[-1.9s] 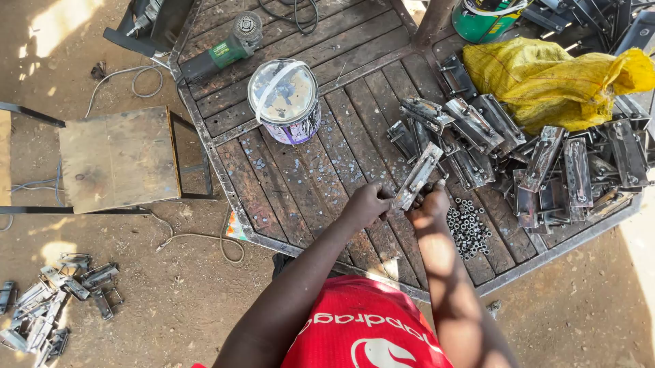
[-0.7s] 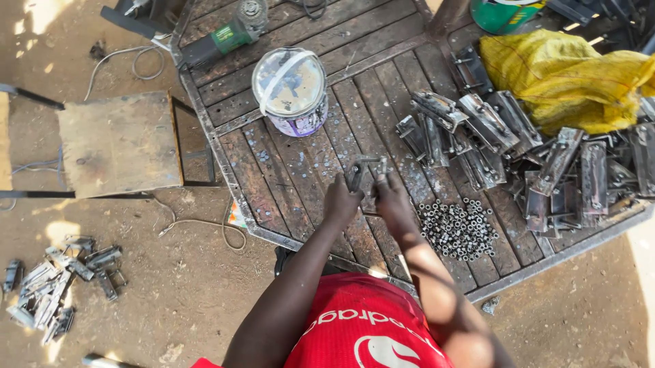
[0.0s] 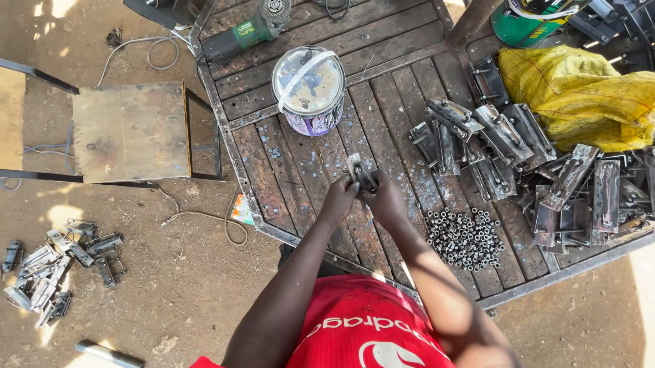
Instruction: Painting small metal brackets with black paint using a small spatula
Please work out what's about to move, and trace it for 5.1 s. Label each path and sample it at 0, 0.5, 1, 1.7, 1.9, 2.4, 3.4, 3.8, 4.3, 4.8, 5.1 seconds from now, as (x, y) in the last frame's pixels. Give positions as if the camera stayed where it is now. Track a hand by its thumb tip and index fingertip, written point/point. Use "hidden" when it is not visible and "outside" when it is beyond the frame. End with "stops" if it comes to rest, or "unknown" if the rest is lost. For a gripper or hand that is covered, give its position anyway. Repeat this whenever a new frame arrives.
metal bracket with holes: (355, 172) (326, 179) (345, 196) (330, 166) (328, 173) (259, 148) (282, 143) (278, 145) (287, 146) (282, 148) (276, 144)
round paint can lid: (308, 80) (308, 80) (308, 80) (308, 80) (308, 80) (307, 75) (301, 57) (326, 36) (379, 89) (381, 96) (381, 96)
paint-covered flat brush: hidden hidden hidden hidden hidden hidden hidden (306, 77) (306, 77) (312, 79) (320, 80)
left hand: (357, 185)/(362, 182) (323, 187)/(322, 179) (343, 179)/(348, 183) (325, 180)/(329, 173) (317, 190)/(315, 174) (263, 164)/(266, 168) (281, 170)/(280, 161) (276, 171)/(279, 164) (279, 171)/(282, 163) (279, 168)/(280, 160) (274, 165)/(279, 161)
right hand: (357, 197)/(366, 184) (362, 198)/(368, 186) (360, 182)/(367, 167) (334, 119)/(337, 87) (316, 91)/(296, 62) (305, 111)/(315, 78) (288, 86)/(299, 60) (337, 38)/(335, 47) (375, 107)/(384, 84) (317, 75)/(320, 73) (323, 89)/(332, 89)

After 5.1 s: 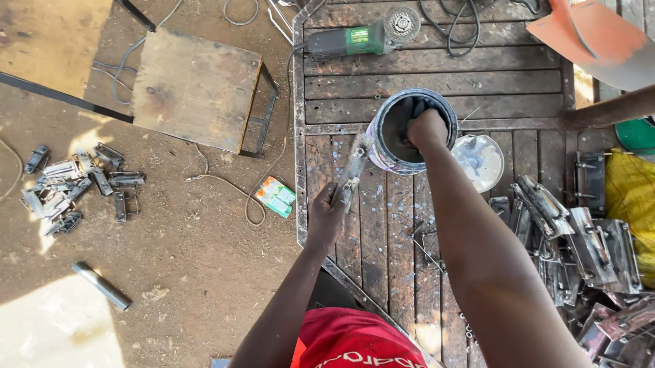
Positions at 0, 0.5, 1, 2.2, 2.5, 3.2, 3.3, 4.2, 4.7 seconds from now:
metal bracket with holes: (352, 172) (355, 169) (351, 179) (336, 178) (346, 175) (345, 175) (345, 174) (344, 171) (350, 171)
left hand: (342, 193)/(347, 189) (343, 195)/(348, 189) (350, 209)/(349, 197) (329, 203)/(333, 199) (335, 200)/(337, 194) (336, 197)/(341, 194) (332, 197)/(338, 194) stops
right hand: (411, 124)/(419, 127) (403, 127)/(420, 114) (412, 130)/(419, 115) (405, 115)/(413, 112) (407, 115)/(410, 106) (414, 124)/(410, 119) (421, 123)/(420, 115) (417, 131)/(416, 133) (424, 118)/(421, 113)

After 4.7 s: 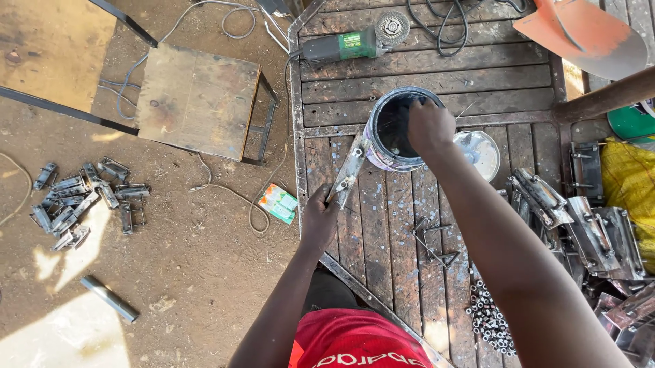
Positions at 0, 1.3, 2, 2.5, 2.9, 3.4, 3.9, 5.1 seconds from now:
metal bracket with holes: (349, 171) (351, 176) (349, 177) (343, 170) (357, 183) (372, 197) (383, 197) (388, 152)
paint-covered flat brush: hidden (406, 137) (394, 138) (414, 124) (428, 133) (459, 136) (477, 136) (483, 130)
left hand: (330, 195)/(336, 190) (335, 199)/(338, 195) (331, 199)/(337, 195) (331, 193)/(337, 189) (339, 202)/(345, 196) (352, 215)/(356, 204) (370, 222)/(370, 204) (351, 156)/(360, 153)
right hand: (419, 118)/(416, 113) (411, 147)/(415, 123) (403, 141)/(399, 140) (412, 125)/(414, 111) (434, 136)/(431, 128) (472, 138)/(471, 132) (501, 134)/(498, 133) (516, 118)/(501, 119)

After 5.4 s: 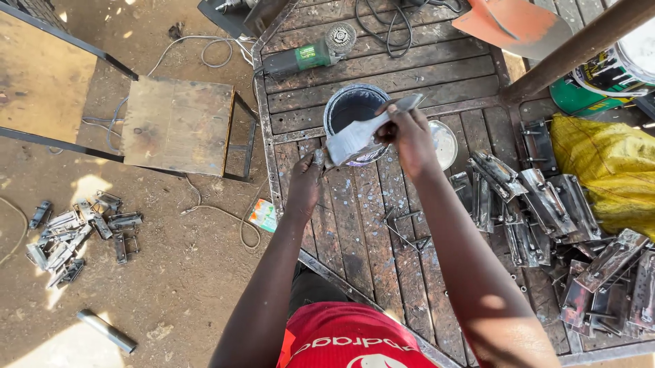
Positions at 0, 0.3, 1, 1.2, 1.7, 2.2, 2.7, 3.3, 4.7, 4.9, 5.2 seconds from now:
metal bracket with holes: (338, 151) (346, 149) (342, 158) (342, 155) (344, 160) (347, 150) (352, 145) (357, 141) (374, 144) (376, 146) (386, 150)
paint-covered flat brush: (370, 128) (422, 108) (375, 133) (403, 124) (372, 145) (416, 133) (441, 106) (429, 131) (449, 128) (492, 114) (422, 159)
left hand: (321, 153)/(332, 149) (310, 157)/(317, 149) (320, 152)/(331, 147) (311, 158)/(319, 154) (326, 153)/(338, 157) (317, 156)/(318, 167) (317, 159)/(319, 168) (323, 156)/(325, 163) (338, 156)/(339, 164) (340, 162)/(342, 160) (363, 156)/(359, 163)
right hand: (390, 110)/(377, 113) (436, 95)/(429, 98) (388, 112)/(389, 125) (417, 110)/(418, 114) (377, 124)/(384, 139) (435, 115)/(435, 121) (451, 92)/(452, 99) (444, 112)/(443, 121) (463, 113)/(465, 121) (511, 98)/(512, 114) (431, 142)/(436, 146)

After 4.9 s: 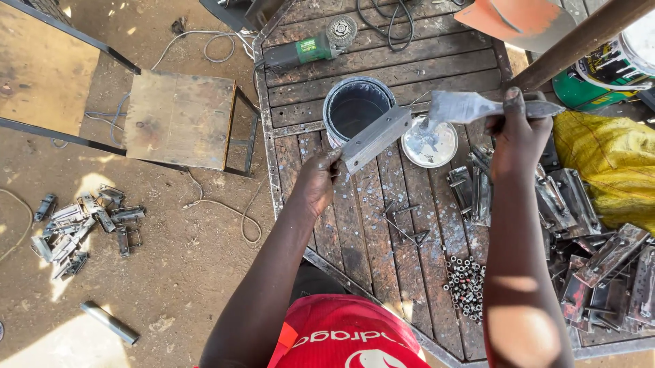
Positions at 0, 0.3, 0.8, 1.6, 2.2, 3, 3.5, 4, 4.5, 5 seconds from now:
metal bracket with holes: (375, 139) (384, 143) (382, 150) (376, 155) (378, 152) (375, 146) (373, 150) (366, 157) (382, 145) (383, 140)
paint-covered flat brush: (491, 107) (420, 152) (470, 124) (427, 147) (440, 159) (484, 161) (464, 165) (454, 182) (408, 164) (412, 164)
left hand: (338, 155)/(341, 154) (361, 148)/(357, 156) (354, 154)/(360, 154) (354, 160)/(361, 153) (338, 163)/(342, 164) (350, 164)/(355, 173) (347, 168)/(355, 169) (341, 170)/(344, 171) (376, 164)/(380, 165) (390, 164)/(389, 167)
right hand: (510, 91)/(511, 107) (429, 135)/(434, 139) (486, 105)/(486, 114) (438, 129)/(441, 135) (453, 146)/(453, 151) (501, 149)/(497, 154) (478, 154)/(470, 158) (453, 172)/(450, 184) (397, 168)/(395, 159) (400, 167)/(402, 163)

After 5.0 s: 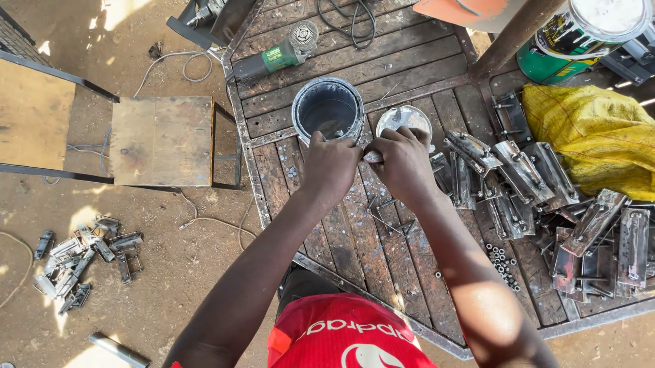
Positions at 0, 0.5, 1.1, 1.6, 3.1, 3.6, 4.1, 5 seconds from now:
metal bracket with holes: (351, 135) (355, 146) (358, 151) (367, 155) (366, 156) (369, 156) (366, 142) (362, 146)
paint-covered flat brush: (381, 154) (385, 159) (425, 157) (427, 146) (385, 176) (398, 157) (363, 159) (470, 133)
left hand: (360, 158)/(361, 161) (360, 150)/(354, 174) (329, 162)/(333, 164) (331, 170)/(336, 168) (334, 162)/(341, 167) (340, 165)/(346, 170) (333, 165)/(339, 169) (329, 167)/(333, 170)
right hand: (370, 159)/(371, 155) (365, 164)/(369, 158) (448, 127)/(425, 148) (429, 142)/(440, 145) (385, 181)/(381, 175) (399, 160)/(399, 151) (367, 165)/(360, 157) (480, 130)/(474, 133)

